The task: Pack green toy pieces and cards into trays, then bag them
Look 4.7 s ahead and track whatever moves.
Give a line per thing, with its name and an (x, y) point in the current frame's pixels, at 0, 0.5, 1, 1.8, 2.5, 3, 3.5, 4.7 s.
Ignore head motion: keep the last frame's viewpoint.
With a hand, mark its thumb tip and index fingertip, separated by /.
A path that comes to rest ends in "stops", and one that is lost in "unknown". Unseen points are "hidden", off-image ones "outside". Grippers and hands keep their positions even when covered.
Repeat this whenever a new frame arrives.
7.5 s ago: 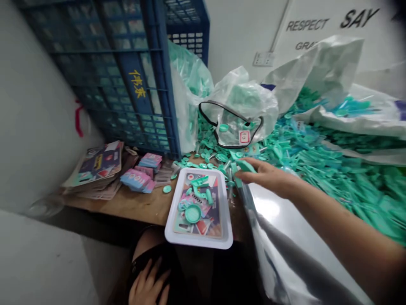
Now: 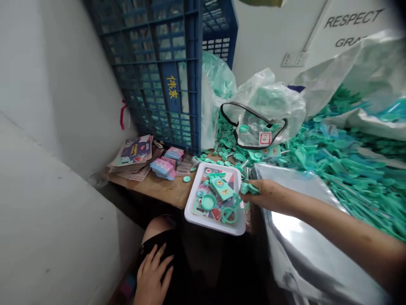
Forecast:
small green toy pieces: (249, 188) (239, 188) (228, 187) (232, 178) (224, 177) (227, 181) stops
left hand: (168, 268)/(172, 256) (171, 266)/(175, 254) (170, 267)/(173, 255) (169, 266)/(173, 255) (170, 267)/(174, 255) (170, 266)/(174, 254) (174, 265)/(177, 254) (276, 281)/(279, 265)
right hand: (242, 197)/(244, 198) (234, 192)/(232, 190) (224, 193)/(222, 181) (230, 182)/(231, 175) (220, 179)/(224, 170) (242, 196)/(234, 195) (310, 277)/(306, 244) (326, 293)/(311, 258)

